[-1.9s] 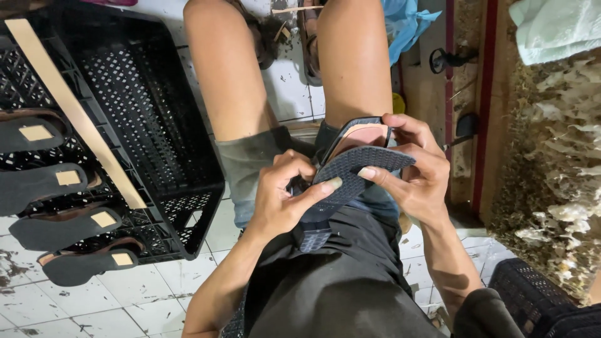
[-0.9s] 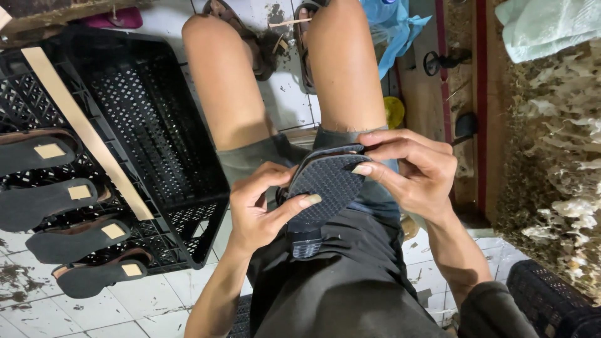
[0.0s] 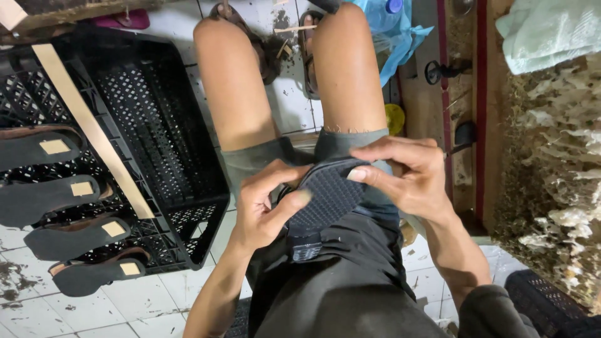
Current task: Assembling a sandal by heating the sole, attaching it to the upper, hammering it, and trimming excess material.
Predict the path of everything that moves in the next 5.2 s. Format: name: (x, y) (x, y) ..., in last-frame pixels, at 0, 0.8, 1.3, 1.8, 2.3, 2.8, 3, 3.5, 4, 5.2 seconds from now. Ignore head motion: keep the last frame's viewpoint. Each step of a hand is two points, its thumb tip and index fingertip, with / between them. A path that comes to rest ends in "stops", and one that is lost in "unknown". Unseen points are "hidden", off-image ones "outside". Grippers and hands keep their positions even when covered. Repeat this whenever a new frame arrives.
black heeled sandal: (321, 205) (287, 197) (277, 191) (275, 177) (256, 159) (259, 159) (258, 155) (265, 122) (277, 128) (285, 127)
left hand: (313, 190)/(310, 182) (271, 157)/(273, 163) (266, 159)/(258, 171) (271, 163)/(267, 165) (233, 158)/(237, 167) (240, 161)/(244, 162) (237, 160)/(236, 151) (273, 143)/(214, 112) (275, 144)/(277, 112) (288, 134)/(283, 119)
right hand: (348, 172)/(350, 153) (302, 157)/(304, 142) (301, 172)/(311, 156) (301, 159)/(305, 168) (271, 199)/(289, 159) (269, 191)/(296, 168) (271, 196)/(290, 152) (286, 130)/(296, 130) (281, 126)/(286, 128) (296, 123)/(301, 125)

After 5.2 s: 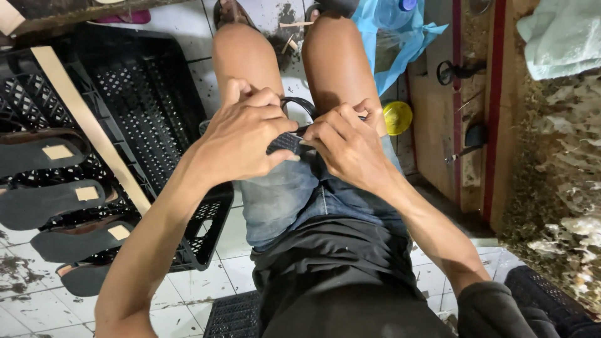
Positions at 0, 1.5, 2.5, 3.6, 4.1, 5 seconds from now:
black heeled sandal: (293, 139) (291, 139) (287, 147) (350, 126) (380, 132) (383, 128)
left hand: (295, 145)/(290, 130) (326, 143)/(308, 140) (326, 136)/(328, 135) (339, 213)/(326, 180) (372, 238)/(318, 178) (344, 213)/(316, 177)
right hand: (305, 136)/(309, 137) (335, 162)/(343, 121) (341, 168)/(346, 133) (358, 209)/(349, 171) (360, 216)/(352, 170) (336, 204)/(346, 158)

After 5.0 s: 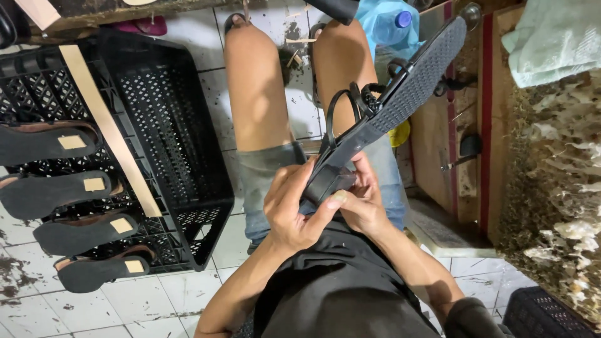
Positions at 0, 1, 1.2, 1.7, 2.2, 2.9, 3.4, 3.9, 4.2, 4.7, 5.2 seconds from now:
black heeled sandal: (376, 120) (349, 126) (327, 136) (326, 136) (317, 177) (310, 151) (316, 153) (314, 151) (316, 167) (322, 196) (331, 218)
cobbler's hammer with black handle: (332, 8) (332, 8) (332, 8) (332, 8) (332, 8) (380, 100) (384, 136) (386, 116) (399, 138) (417, 182) (416, 181)
left hand: (338, 195)/(313, 161) (317, 161)/(295, 179) (297, 148)/(290, 143) (295, 154)/(284, 158) (309, 178)/(314, 103) (313, 151)/(300, 85) (324, 153)/(307, 90) (314, 140)/(299, 91) (322, 163)/(313, 107) (329, 213)/(333, 173) (336, 214)/(340, 193)
right hand: (332, 195)/(342, 152) (331, 192)/(345, 169) (329, 151)/(325, 145) (330, 133)/(346, 91) (303, 115)/(288, 95) (358, 107)/(354, 90) (349, 152)/(353, 137) (354, 128)/(357, 114) (368, 155)/(368, 137) (380, 211)/(374, 188) (380, 203)/(373, 182)

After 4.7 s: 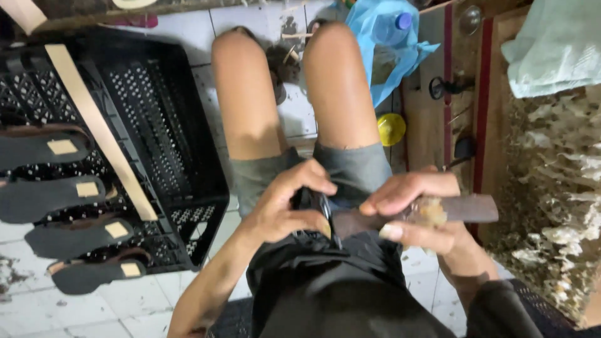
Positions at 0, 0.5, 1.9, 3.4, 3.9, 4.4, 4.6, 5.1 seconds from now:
black heeled sandal: (323, 216) (331, 237) (303, 147) (302, 148) (304, 150) (301, 144) (302, 143) (305, 138)
cobbler's hammer with black handle: (419, 214) (418, 213) (396, 237) (385, 211) (376, 195) (386, 192) (377, 190) (369, 164)
left hand: (329, 234)/(333, 193) (336, 234)/(339, 211) (329, 221)/(305, 170) (319, 196)/(312, 179) (319, 201)/(311, 185) (319, 196)/(311, 183) (316, 183)/(314, 173) (312, 167)/(317, 168)
right hand: (380, 236)/(375, 212) (381, 229)/(374, 206) (365, 239)/(370, 225) (352, 216)/(354, 201) (344, 205)/(347, 193) (352, 192)/(354, 182) (350, 190)/(351, 181) (343, 166)/(343, 157)

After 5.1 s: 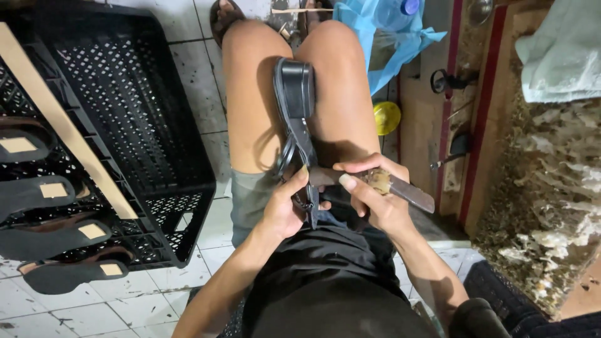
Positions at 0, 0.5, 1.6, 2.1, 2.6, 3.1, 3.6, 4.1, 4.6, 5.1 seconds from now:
black heeled sandal: (300, 139) (296, 140) (320, 211) (318, 208) (316, 206) (316, 205) (311, 209) (316, 175) (318, 169) (327, 208)
cobbler's hammer with black handle: (374, 182) (360, 153) (385, 237) (373, 199) (377, 198) (378, 199) (378, 215) (380, 194) (385, 126) (494, 236)
left hand: (308, 171)/(312, 171) (299, 157)/(316, 167) (315, 218)/(296, 129) (310, 216)/(306, 134) (305, 197)/(305, 132) (301, 195)/(303, 135) (305, 188)/(299, 139) (313, 136)/(312, 120) (305, 140)/(305, 125) (348, 236)/(329, 177)
right hand: (344, 180)/(344, 168) (325, 153)/(325, 140) (351, 239)/(354, 220) (340, 210)/(339, 195) (344, 208)/(345, 191) (341, 208)/(340, 192) (344, 213)/(348, 197) (344, 179)/(349, 168) (338, 130)/(341, 116) (449, 241)/(433, 212)

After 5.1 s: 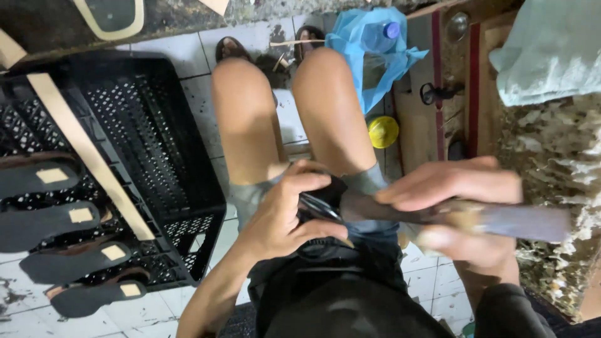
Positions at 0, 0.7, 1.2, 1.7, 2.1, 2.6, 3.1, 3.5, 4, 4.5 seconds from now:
black heeled sandal: (321, 208) (332, 205) (304, 205) (314, 213) (310, 187) (305, 181) (309, 185) (320, 207) (315, 204) (313, 205)
cobbler's hammer with black handle: (455, 216) (441, 219) (409, 179) (409, 196) (377, 164) (367, 179) (369, 187) (391, 207) (379, 210) (377, 215)
left hand: (341, 233)/(320, 180) (353, 219)/(336, 178) (305, 182)/(310, 158) (304, 164)/(327, 178) (294, 116)/(317, 135) (286, 107)/(315, 127) (283, 106)/(310, 123) (321, 192)/(306, 136) (320, 200)/(305, 136) (319, 202)/(305, 136)
right hand: (420, 223)/(406, 201) (401, 227)/(390, 203) (370, 192)/(361, 174) (365, 206)/(362, 189) (338, 161)/(335, 152) (336, 169)/(334, 161) (340, 175)/(335, 166) (367, 201)/(358, 188) (355, 206)/(351, 196) (351, 210)/(345, 201)

